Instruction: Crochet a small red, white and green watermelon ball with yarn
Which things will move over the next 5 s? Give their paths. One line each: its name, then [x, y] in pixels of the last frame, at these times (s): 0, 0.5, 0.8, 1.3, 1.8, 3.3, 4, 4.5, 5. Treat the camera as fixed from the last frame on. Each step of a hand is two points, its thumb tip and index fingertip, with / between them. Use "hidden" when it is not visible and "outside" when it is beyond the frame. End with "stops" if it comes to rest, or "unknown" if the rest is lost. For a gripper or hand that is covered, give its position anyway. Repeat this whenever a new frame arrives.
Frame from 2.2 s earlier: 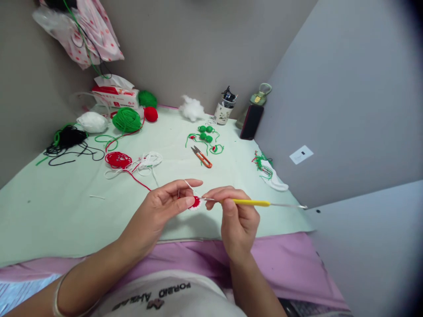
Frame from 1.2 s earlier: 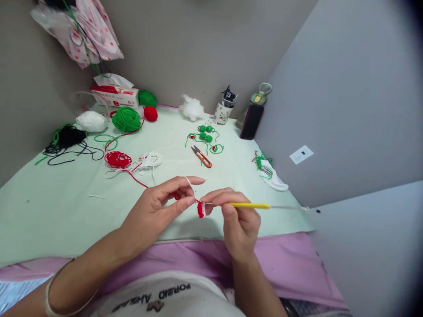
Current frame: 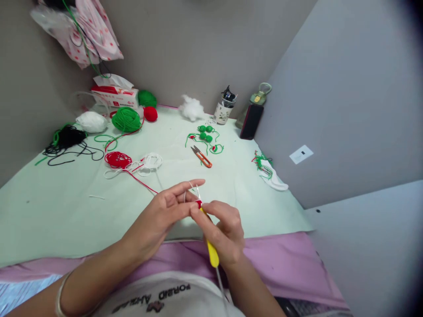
yellow-handled crochet hook: [211, 248] [238, 214] [231, 220] [235, 192] [212, 242] [235, 200] [191, 210] [166, 170] [169, 174]
red and white crochet piece: [199, 204] [196, 205] [195, 204] [196, 205] [195, 200] [198, 198] [182, 166] [173, 153] [180, 162]
loose white yarn: [150, 162] [152, 166] [154, 167] [153, 168] [153, 168] [145, 178] [153, 183] [157, 186] [166, 185]
left hand: [202, 200]/[204, 180] [202, 202]/[204, 182] [200, 197]/[204, 186] [199, 200]/[203, 183] [200, 198]/[200, 176] [198, 194]/[196, 173] [181, 164]/[189, 156] [179, 150]/[185, 143] [186, 157]/[184, 150]
right hand: [199, 216]/[191, 208] [211, 203]/[204, 201] [210, 205]/[202, 199] [221, 192]/[211, 194] [201, 215]/[190, 204] [210, 192]/[203, 190] [186, 185]/[166, 182] [192, 149]/[184, 142] [179, 155]/[182, 161]

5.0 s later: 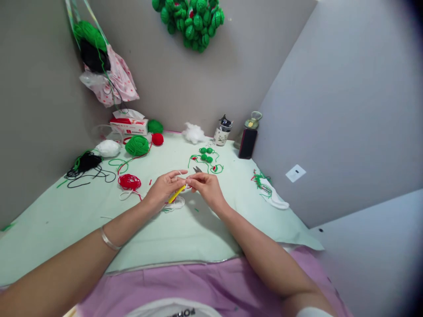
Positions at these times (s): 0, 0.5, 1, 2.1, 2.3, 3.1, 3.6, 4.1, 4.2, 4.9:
yellow-handled crochet hook: [176, 195] [190, 199] [185, 198] [183, 204] [184, 204] [179, 195] [176, 190] [171, 184] [173, 184] [177, 188]
red and white crochet piece: [186, 184] [188, 181] [183, 180] [185, 185] [186, 186] [179, 179] [175, 174] [171, 169] [172, 169] [174, 171]
orange thread snips: [199, 172] [199, 172] [199, 172] [199, 172] [199, 172] [199, 172] [202, 171] [190, 176] stops
left hand: [191, 180]/[189, 172] [190, 181]/[189, 176] [187, 180]/[186, 176] [188, 186]/[192, 179] [188, 186]/[187, 188] [184, 179]/[180, 178] [174, 170]/[178, 169] [170, 165]/[171, 166] [174, 169]/[171, 168] [178, 173]/[175, 171]
right hand: [185, 178]/[187, 183] [189, 177]/[190, 182] [185, 178]/[186, 180] [189, 178]/[191, 181] [190, 178]/[193, 181] [193, 175]/[195, 179] [199, 173]/[201, 170] [191, 173]/[188, 185] [191, 173]/[187, 185] [188, 175]/[185, 183]

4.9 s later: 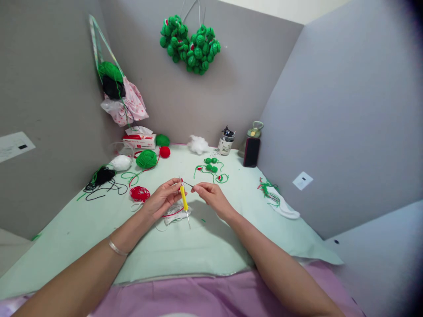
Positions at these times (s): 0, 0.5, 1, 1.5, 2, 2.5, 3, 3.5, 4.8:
yellow-handled crochet hook: [184, 198] [184, 199] [183, 196] [181, 192] [183, 196] [184, 189] [214, 176] [192, 211] [226, 200]
red and white crochet piece: [181, 182] [182, 184] [180, 182] [178, 180] [185, 184] [186, 178] [193, 186] [171, 213] [205, 202]
loose white yarn: [176, 216] [175, 215] [175, 215] [174, 209] [188, 192] [181, 192] hidden hidden [156, 195]
left hand: [184, 184]/[181, 183] [182, 182]/[184, 182] [176, 178]/[181, 175] [179, 179]/[177, 178] [185, 186]/[183, 181] [186, 178]/[185, 175] [198, 185]/[194, 181] [175, 204]/[177, 200] [195, 189]/[205, 199]
right hand: [193, 186]/[191, 194] [193, 186]/[194, 195] [196, 189]/[197, 179] [189, 188]/[189, 195] [203, 171]/[201, 174] [192, 185]/[189, 172] [207, 177]/[195, 176] [173, 210]/[177, 209] [209, 199]/[213, 199]

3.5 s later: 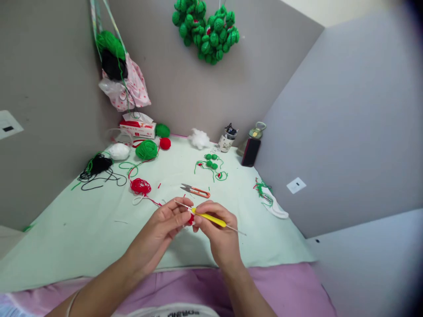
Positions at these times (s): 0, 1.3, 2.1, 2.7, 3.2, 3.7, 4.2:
yellow-handled crochet hook: [211, 218] [246, 210] [231, 204] [233, 198] [215, 237] [232, 209] [229, 206]
red and white crochet piece: [190, 219] [223, 210] [204, 203] [202, 205] [201, 205] [205, 206] [205, 206]
left hand: [195, 212]/[194, 204] [218, 198]/[223, 206] [206, 199]/[208, 192] [205, 201]/[208, 193] [205, 203]/[204, 188] [208, 202]/[208, 190] [206, 201]/[209, 192]
right hand: [192, 217]/[195, 214] [228, 207]/[232, 208] [215, 200]/[213, 198] [225, 195]/[216, 200] [204, 216]/[197, 206] [214, 204]/[207, 201] [215, 201]/[209, 201]

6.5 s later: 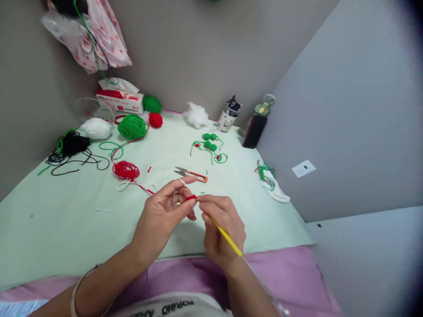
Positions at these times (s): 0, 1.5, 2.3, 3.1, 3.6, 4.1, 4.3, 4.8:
yellow-handled crochet hook: [228, 238] [245, 203] [214, 240] [235, 200] [245, 204] [234, 207] [219, 229] [237, 204]
loose white yarn: [149, 189] [152, 192] [149, 202] [177, 220] [176, 223] [180, 226] [180, 221] [186, 222]
right hand: [204, 213]/[194, 203] [224, 199]/[212, 197] [202, 210]/[193, 203] [216, 195]/[207, 196] [223, 201]/[210, 199] [214, 200]/[204, 199] [205, 206]/[196, 197] [214, 197]/[205, 196]

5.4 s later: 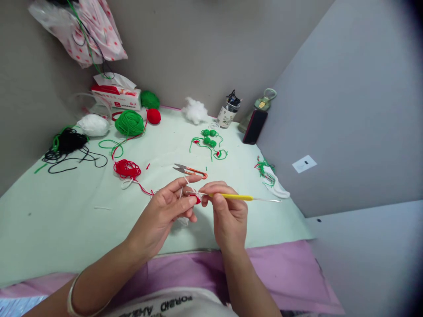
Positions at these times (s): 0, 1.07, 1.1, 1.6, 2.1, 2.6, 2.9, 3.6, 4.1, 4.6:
yellow-handled crochet hook: [235, 196] [240, 189] [243, 191] [240, 214] [223, 222] [237, 190] [245, 198] [239, 223] [251, 216] [246, 219]
left hand: [201, 195]/[204, 178] [198, 193]/[201, 179] [197, 193]/[200, 179] [196, 192]/[201, 179] [197, 191]/[202, 180] [197, 191]/[201, 180] [197, 191]/[198, 180] [198, 200]/[197, 173] [199, 197]/[196, 176] [198, 194]/[196, 177]
right hand: [215, 194]/[205, 194] [227, 188]/[215, 192] [227, 189]/[215, 192] [214, 201]/[204, 196] [207, 202]/[197, 196] [222, 188]/[212, 191] [223, 195]/[210, 195] [212, 209]/[202, 204] [224, 205]/[211, 203] [218, 208]/[206, 205]

